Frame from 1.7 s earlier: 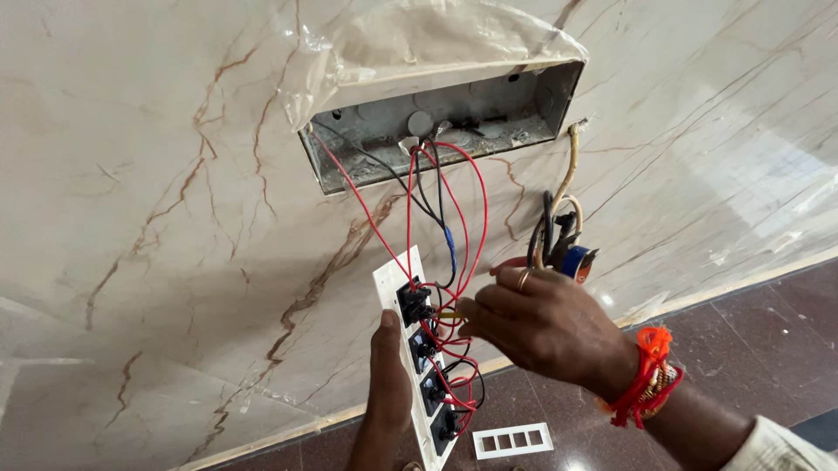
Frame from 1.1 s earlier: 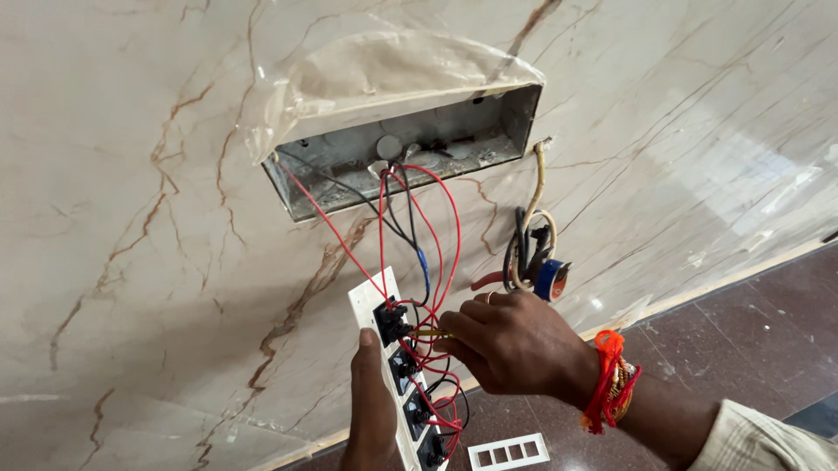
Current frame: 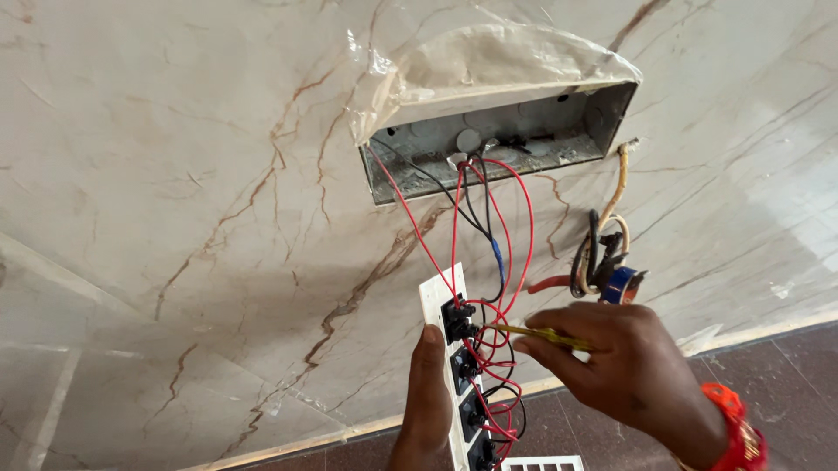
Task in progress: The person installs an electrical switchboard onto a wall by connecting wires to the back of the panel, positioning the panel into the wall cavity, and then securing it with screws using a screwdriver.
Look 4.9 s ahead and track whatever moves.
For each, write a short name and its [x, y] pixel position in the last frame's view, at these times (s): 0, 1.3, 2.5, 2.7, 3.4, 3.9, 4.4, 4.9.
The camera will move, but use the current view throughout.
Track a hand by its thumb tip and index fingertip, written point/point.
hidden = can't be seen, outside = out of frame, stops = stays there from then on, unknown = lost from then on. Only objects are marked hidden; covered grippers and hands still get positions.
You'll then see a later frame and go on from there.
white switchboard panel: [460, 377] [455, 379] [493, 360] [529, 357] [567, 258] [516, 238] [542, 222] [537, 226]
yellow screwdriver: [547, 336] [493, 319] hidden hidden [699, 180] [695, 149] [740, 143] [735, 142]
left hand: [429, 331]/[456, 317] [432, 332]/[448, 302] [395, 343]/[438, 296] [367, 326]/[398, 284] [466, 214]/[439, 170] [393, 193]/[374, 179] [399, 180]/[424, 128] [393, 180]/[411, 151]
right hand: [524, 342]/[535, 325] [503, 336]/[520, 322] [601, 392]/[592, 384] [653, 368]/[638, 363] [685, 253]/[658, 214] [648, 175]/[635, 190] [692, 160]/[682, 175] [686, 158]/[673, 172]

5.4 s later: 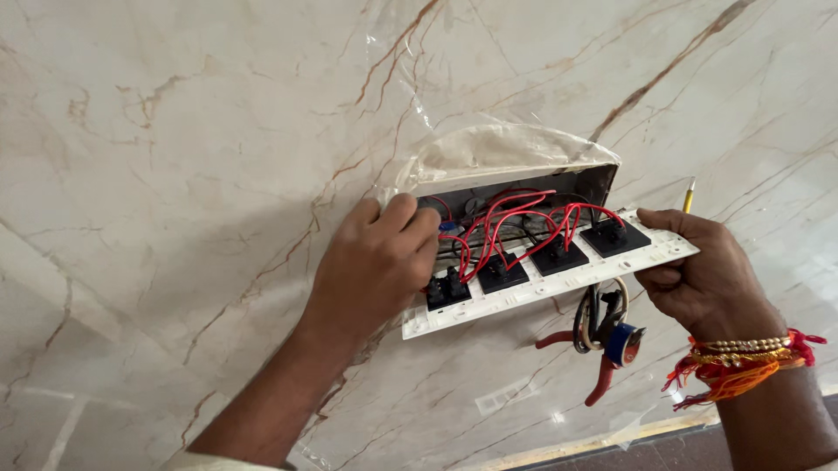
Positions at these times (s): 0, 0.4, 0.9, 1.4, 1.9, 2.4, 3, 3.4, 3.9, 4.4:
white switchboard panel: [538, 272] [544, 275] [538, 279] [530, 265] [535, 226] [517, 224] [509, 221] [487, 224] stops
yellow screwdriver: [689, 199] [695, 200] [685, 201] [696, 236] [691, 200] [680, 203] [646, 213] [657, 222] [657, 239] [656, 233]
cable bundle with red pliers and blue tape roll: [604, 330] [604, 330] [604, 330] [604, 330] [604, 330] [604, 330] [604, 330] [604, 330] [598, 322] [639, 317]
left hand: [412, 247]/[410, 251] [432, 229]/[441, 209] [434, 241]/[434, 232] [424, 230]/[426, 230] [377, 249]/[349, 210] [426, 285]/[393, 228] [441, 251]/[417, 246] [475, 265]/[466, 211] [473, 260]/[466, 212] [471, 262]/[458, 214]
right hand: [651, 212]/[644, 224] [654, 210]/[648, 224] [652, 217]/[652, 231] [634, 244]/[648, 224] [639, 200]/[646, 209] [612, 202]/[636, 201] [585, 207]/[616, 208] [608, 221]/[631, 187] [607, 234]/[618, 234] [620, 235]/[628, 231]

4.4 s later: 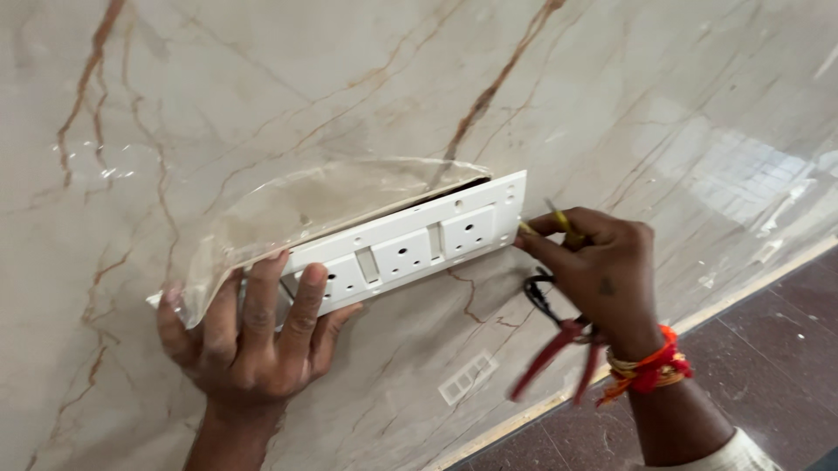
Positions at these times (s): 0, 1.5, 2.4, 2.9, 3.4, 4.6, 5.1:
white switchboard panel: [356, 258] [385, 259] [391, 261] [372, 259] [371, 257] [367, 258] [392, 296]
yellow screwdriver: [566, 225] [535, 243] [548, 226] [539, 218] [600, 229] [651, 277] [700, 274]
cable bundle with red pliers and blue tape roll: [563, 321] [543, 331] [551, 331] stops
left hand: [355, 310]/[316, 262] [339, 303]/[337, 266] [282, 347]/[234, 300] [356, 309]/[341, 276] [397, 289]/[377, 241] [398, 283]/[382, 234] [393, 321]/[402, 311]
right hand: [527, 233]/[536, 226] [480, 236]/[499, 188] [472, 241]/[507, 187] [460, 239]/[504, 185] [523, 218]/[542, 190] [586, 271]/[595, 275] [618, 245]/[617, 250]

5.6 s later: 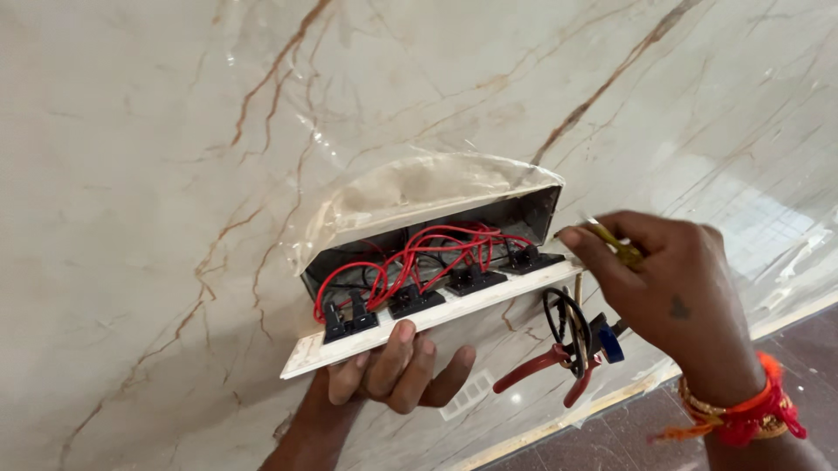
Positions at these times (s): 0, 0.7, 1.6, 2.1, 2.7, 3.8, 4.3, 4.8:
white switchboard panel: [432, 311] [442, 297] [386, 390] stops
yellow screwdriver: [613, 242] [649, 284] [489, 251] [462, 217] [462, 220] [557, 311] [490, 222] [504, 211]
handful of black screws: hidden hidden [456, 245] hidden hidden [515, 384] [525, 445] [483, 468]
left hand: [420, 311]/[454, 346] [413, 319]/[430, 309] outside [526, 448]/[515, 443] [490, 349]/[522, 354] [474, 338]/[502, 339] [508, 382]/[525, 406] [468, 404]/[485, 424]
right hand: [578, 241]/[593, 243] [592, 260]/[601, 251] [496, 254]/[480, 232] [470, 244]/[474, 234] [493, 245]/[489, 240] [527, 323]/[532, 298] [493, 241]/[500, 231] [496, 235]/[509, 222]

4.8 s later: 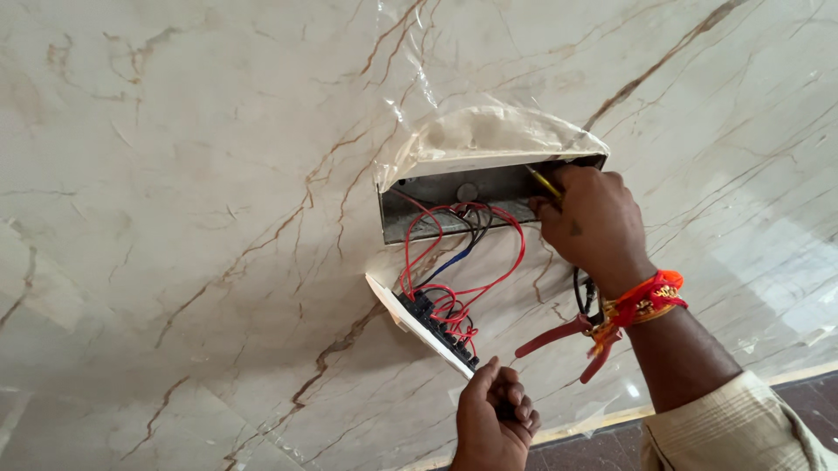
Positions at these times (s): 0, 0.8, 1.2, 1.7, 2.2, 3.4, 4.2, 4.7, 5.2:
white switchboard panel: [428, 327] [428, 327] [428, 327] [463, 341] [516, 252] [516, 225] [512, 228] [508, 226] [509, 213]
yellow screwdriver: [546, 184] [549, 311] [539, 402] [596, 355] [687, 281] [656, 214] [649, 232] [649, 232] [644, 205]
handful of black screws: [504, 407] [514, 396] [485, 385] [452, 373] hidden hidden hidden hidden hidden
left hand: [492, 362]/[506, 380] [489, 359]/[517, 374] [407, 375]/[430, 388] [433, 337]/[441, 347] [458, 277]/[470, 293] [404, 188]/[377, 246] [397, 217]/[384, 187] [408, 209]/[404, 181] [375, 206]/[369, 181]
right hand: [537, 205]/[549, 196] [518, 304]/[528, 307] [505, 402]/[521, 383] [540, 379]/[549, 375] [646, 243]/[651, 241] [605, 206]/[615, 197] [601, 223]/[609, 212] [603, 220]/[610, 211] [599, 207]/[606, 195]

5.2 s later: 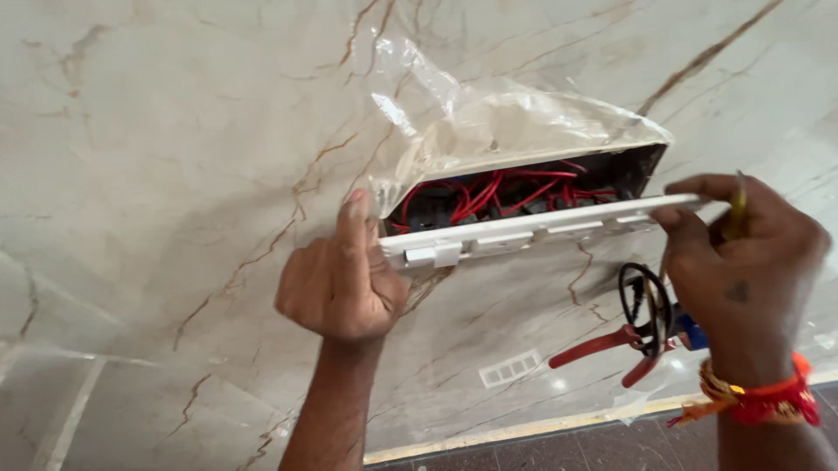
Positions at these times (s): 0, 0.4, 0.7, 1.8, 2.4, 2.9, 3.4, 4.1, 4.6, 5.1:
white switchboard panel: [537, 230] [540, 200] [530, 188] [515, 195] [518, 187] [511, 187] [509, 202] [501, 196] stops
yellow screwdriver: [738, 205] [771, 165] [752, 170] [727, 179] [667, 252] [589, 231] [722, 251] [685, 211] [679, 223] [673, 202]
single black screw: hidden hidden hidden hidden hidden hidden [613, 206] [620, 163] [618, 166] [612, 160]
left hand: [365, 221]/[353, 193] [332, 170]/[317, 139] [333, 161]/[328, 134] [558, 215]/[553, 179] [555, 178]/[533, 157] [563, 187]/[514, 168] [573, 199]/[555, 157] [565, 218]/[555, 166] [547, 214]/[544, 186] [539, 206]/[547, 180]
right hand: [669, 205]/[682, 189] [655, 138]/[704, 111] [625, 150]/[709, 142] [626, 164]/[693, 168] [568, 214]/[604, 200] [516, 254]/[520, 252] [627, 225]/[621, 223] [625, 172]/[632, 164] [616, 171]/[633, 164] [612, 164]/[623, 160]

